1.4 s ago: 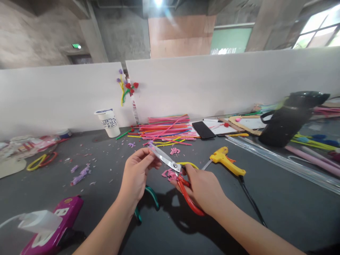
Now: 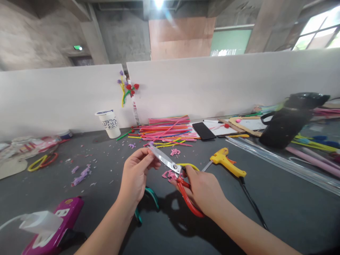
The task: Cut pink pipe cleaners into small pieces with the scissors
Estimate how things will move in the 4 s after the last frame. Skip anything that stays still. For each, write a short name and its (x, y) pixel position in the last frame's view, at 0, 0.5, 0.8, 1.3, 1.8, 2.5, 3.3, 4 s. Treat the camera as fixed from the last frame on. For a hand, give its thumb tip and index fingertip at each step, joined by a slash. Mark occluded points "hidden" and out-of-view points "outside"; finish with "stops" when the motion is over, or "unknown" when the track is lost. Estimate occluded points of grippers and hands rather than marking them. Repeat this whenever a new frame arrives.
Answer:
red and yellow handled scissors: (177, 170) (177, 170) (182, 168) (179, 170) (178, 169) (179, 169) (181, 172) (186, 162)
short pink pipe cleaner piece: (151, 149) (151, 150) (151, 150) (152, 150) (152, 149) (150, 149) (153, 151) (161, 156)
left hand: (154, 153)/(154, 156) (154, 153)/(154, 154) (154, 152)/(153, 153) (153, 153)/(155, 153) (153, 153)/(154, 154) (153, 152)/(153, 154) (156, 154)/(156, 156) (164, 159)/(164, 162)
right hand: (176, 179)/(185, 177) (176, 178)/(186, 177) (179, 176)/(188, 177) (178, 179)/(187, 175) (178, 179)/(187, 177) (179, 177)/(189, 177) (177, 181)/(188, 183) (179, 172)/(187, 178)

